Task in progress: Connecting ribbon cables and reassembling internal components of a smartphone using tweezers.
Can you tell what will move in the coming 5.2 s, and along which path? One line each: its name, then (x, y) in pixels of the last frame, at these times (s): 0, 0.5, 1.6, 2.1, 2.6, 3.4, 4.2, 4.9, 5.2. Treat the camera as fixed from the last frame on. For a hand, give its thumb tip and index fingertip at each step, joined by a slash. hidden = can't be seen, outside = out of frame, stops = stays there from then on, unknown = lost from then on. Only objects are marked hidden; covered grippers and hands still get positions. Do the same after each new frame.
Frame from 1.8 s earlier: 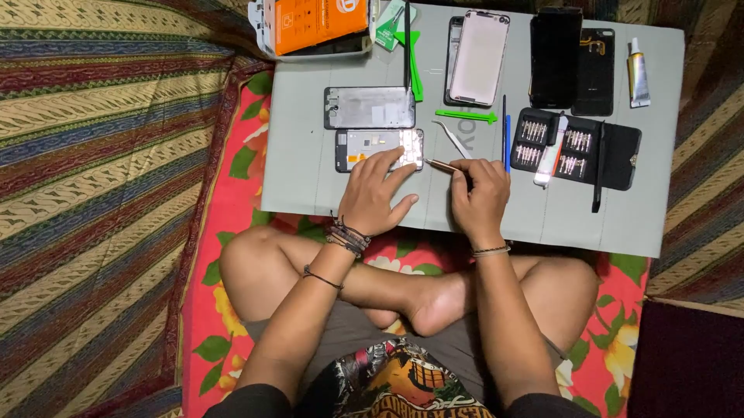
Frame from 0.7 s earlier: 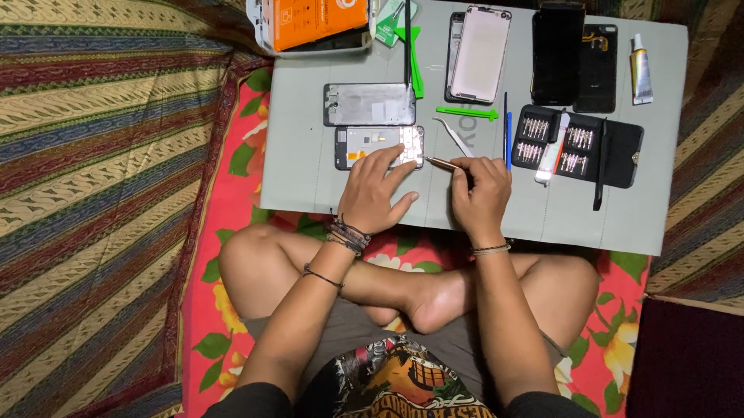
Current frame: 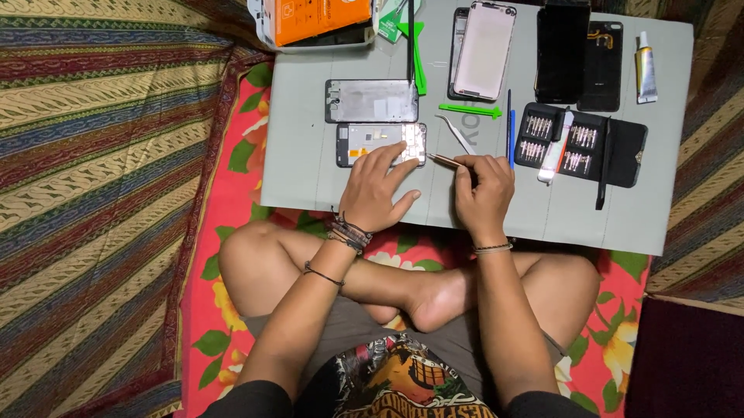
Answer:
gold precision screwdriver: (453, 163) (459, 166) (466, 163) (467, 163) (473, 153) (446, 131) (443, 118) (428, 101) (425, 109)
left hand: (420, 191)/(418, 160) (427, 163)/(426, 147) (401, 106)/(400, 105) (400, 105)/(396, 100) (419, 154)/(416, 142) (420, 166)/(415, 148) stops
right hand: (462, 167)/(456, 163) (468, 168)/(459, 164) (471, 169)/(467, 161) (472, 169)/(467, 161) (476, 165)/(479, 160) (443, 125)/(440, 123) (429, 112)/(444, 116) (426, 108)/(428, 101) (431, 109)/(433, 106)

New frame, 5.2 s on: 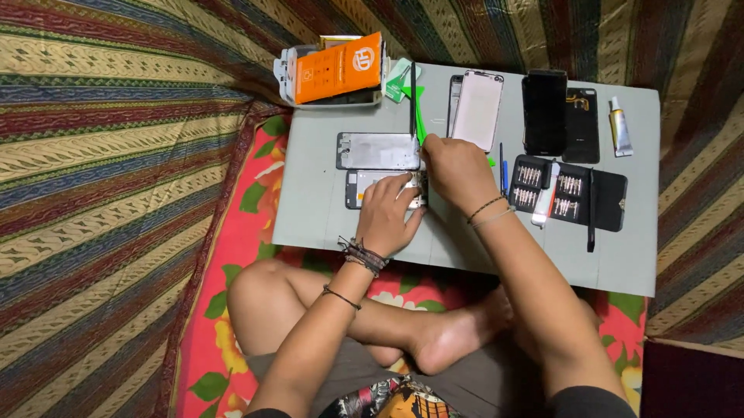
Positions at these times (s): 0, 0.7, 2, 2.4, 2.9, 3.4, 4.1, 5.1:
gold precision screwdriver: (425, 158) (421, 160) (424, 156) (428, 155) (449, 161) (456, 186) (455, 184) (442, 163)
right hand: (430, 158)/(433, 156) (432, 166)/(431, 157) (432, 161)/(427, 153) (443, 161)/(434, 149) (454, 162)/(450, 150) (456, 186)/(465, 172) (454, 185)/(462, 172) (441, 163)/(447, 151)

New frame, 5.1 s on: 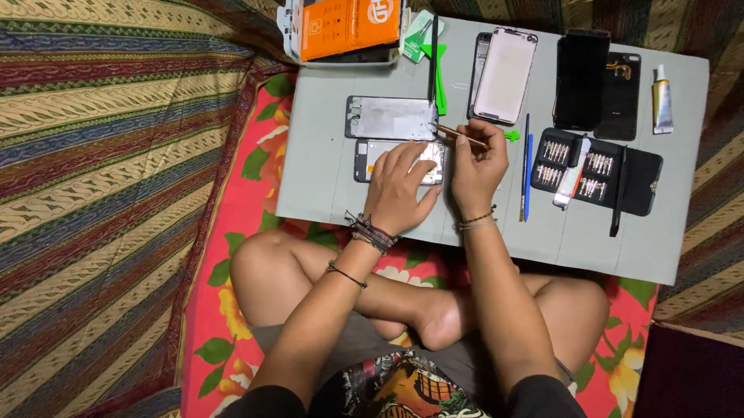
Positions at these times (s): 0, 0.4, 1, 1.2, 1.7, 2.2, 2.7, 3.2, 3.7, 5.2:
gold precision screwdriver: (463, 136) (461, 136) (464, 134) (465, 135) (466, 136) (473, 148) (475, 160) (475, 159) (476, 158) (459, 163)
left hand: (440, 186)/(433, 166) (433, 172)/(425, 156) (427, 122)/(425, 118) (423, 120)/(420, 115) (422, 111)/(415, 111) (427, 176)/(418, 149) (430, 182)/(417, 150) (434, 189)/(420, 157) (435, 192)/(420, 148) (435, 190)/(407, 134)
right hand: (461, 135)/(470, 122) (462, 135)/(471, 124) (463, 137)/(471, 124) (464, 137)/(472, 124) (465, 138)/(473, 126) (476, 145)/(481, 139) (480, 157)/(484, 153) (480, 155)/(485, 151) (480, 155)/(485, 151) (462, 166)/(462, 158)

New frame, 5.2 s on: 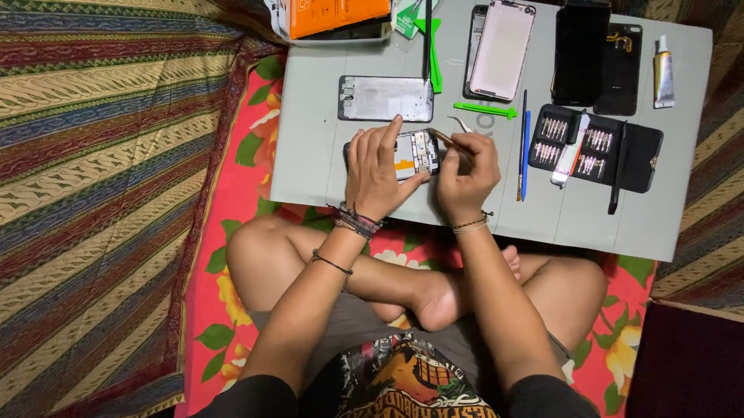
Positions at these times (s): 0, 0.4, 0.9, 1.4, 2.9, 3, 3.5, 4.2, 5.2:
gold precision screwdriver: (453, 144) (430, 152) (428, 150) (427, 149) (411, 130) (409, 128) (413, 130) hidden (439, 150)
left hand: (430, 173)/(400, 115) (419, 173)/(400, 116) (418, 173)/(401, 114) (421, 171)/(403, 115) (418, 175)/(401, 126) (418, 175)/(401, 125) (422, 176)/(403, 147) (422, 174)/(404, 140) (425, 174)/(403, 131)
right hand: (457, 147)/(457, 139) (433, 159)/(431, 149) (427, 157)/(429, 148) (427, 156)/(424, 149) (417, 122)/(415, 114) (420, 123)/(413, 115) (422, 124)/(415, 116) (417, 117)/(416, 116) (450, 142)/(447, 135)

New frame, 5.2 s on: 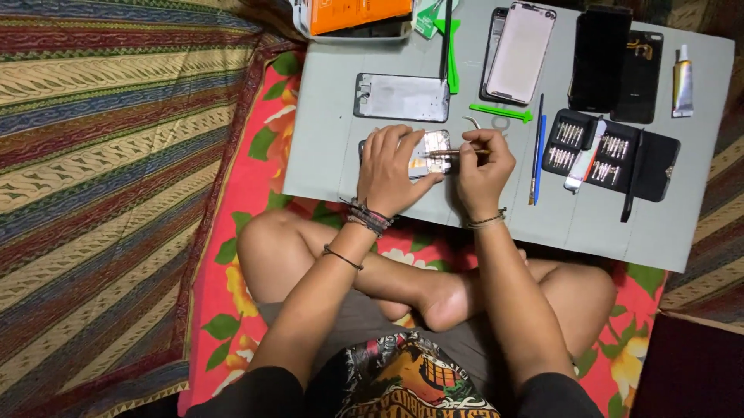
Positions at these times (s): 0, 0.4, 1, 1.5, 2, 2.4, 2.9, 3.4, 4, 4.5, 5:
gold precision screwdriver: (456, 152) (457, 153) (459, 152) (481, 136) (485, 137) (490, 130) (477, 142) (479, 148) (480, 154) (475, 156) (466, 151)
left hand: (441, 175)/(422, 131) (428, 161)/(419, 145) (424, 156)/(421, 148) (424, 147)/(422, 147) (420, 96)/(419, 98) (428, 94)/(430, 94) (426, 151)/(425, 127) (437, 160)/(426, 121) (436, 170)/(425, 111) stops
right hand: (467, 145)/(464, 138) (466, 147)/(463, 141) (471, 145)/(468, 140) (489, 136)/(487, 131) (494, 133)/(492, 129) (495, 131)/(492, 127) (479, 129)/(482, 133) (482, 138)/(486, 146) (485, 143)/(494, 144) (478, 145)/(485, 143) (467, 142)/(472, 136)

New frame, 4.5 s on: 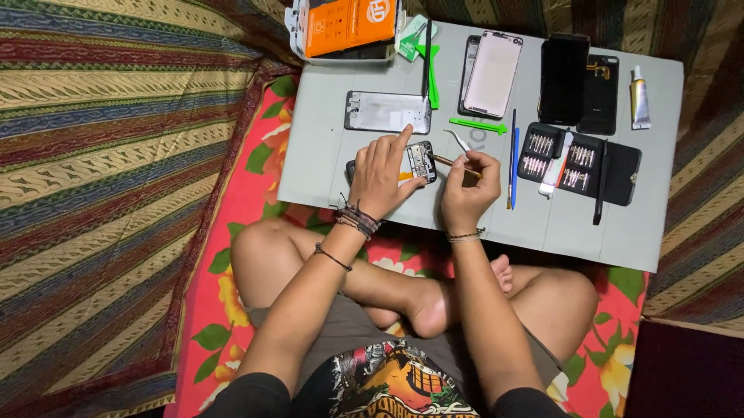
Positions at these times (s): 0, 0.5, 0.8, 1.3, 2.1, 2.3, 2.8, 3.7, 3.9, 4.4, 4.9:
gold precision screwdriver: (459, 167) (451, 162) (423, 146) (421, 137) (422, 141) (422, 142) (423, 144) (451, 170) (453, 171) (452, 172) (449, 139)
left hand: (425, 181)/(410, 124) (427, 180)/(410, 123) (410, 179)/(403, 121) (411, 181)/(399, 122) (412, 182)/(400, 123) (410, 184)/(402, 125) (419, 182)/(400, 125) (426, 185)/(404, 134) (423, 184)/(408, 144) stops
right hand: (462, 157)/(468, 155) (451, 154)/(455, 149) (427, 136)/(430, 135) (431, 137)/(432, 136) (430, 148)/(421, 137) (428, 152)/(423, 143) (433, 144)/(428, 137) (458, 173)/(452, 168) (457, 174)/(451, 168) (457, 175)/(451, 168) (454, 140)/(448, 134)

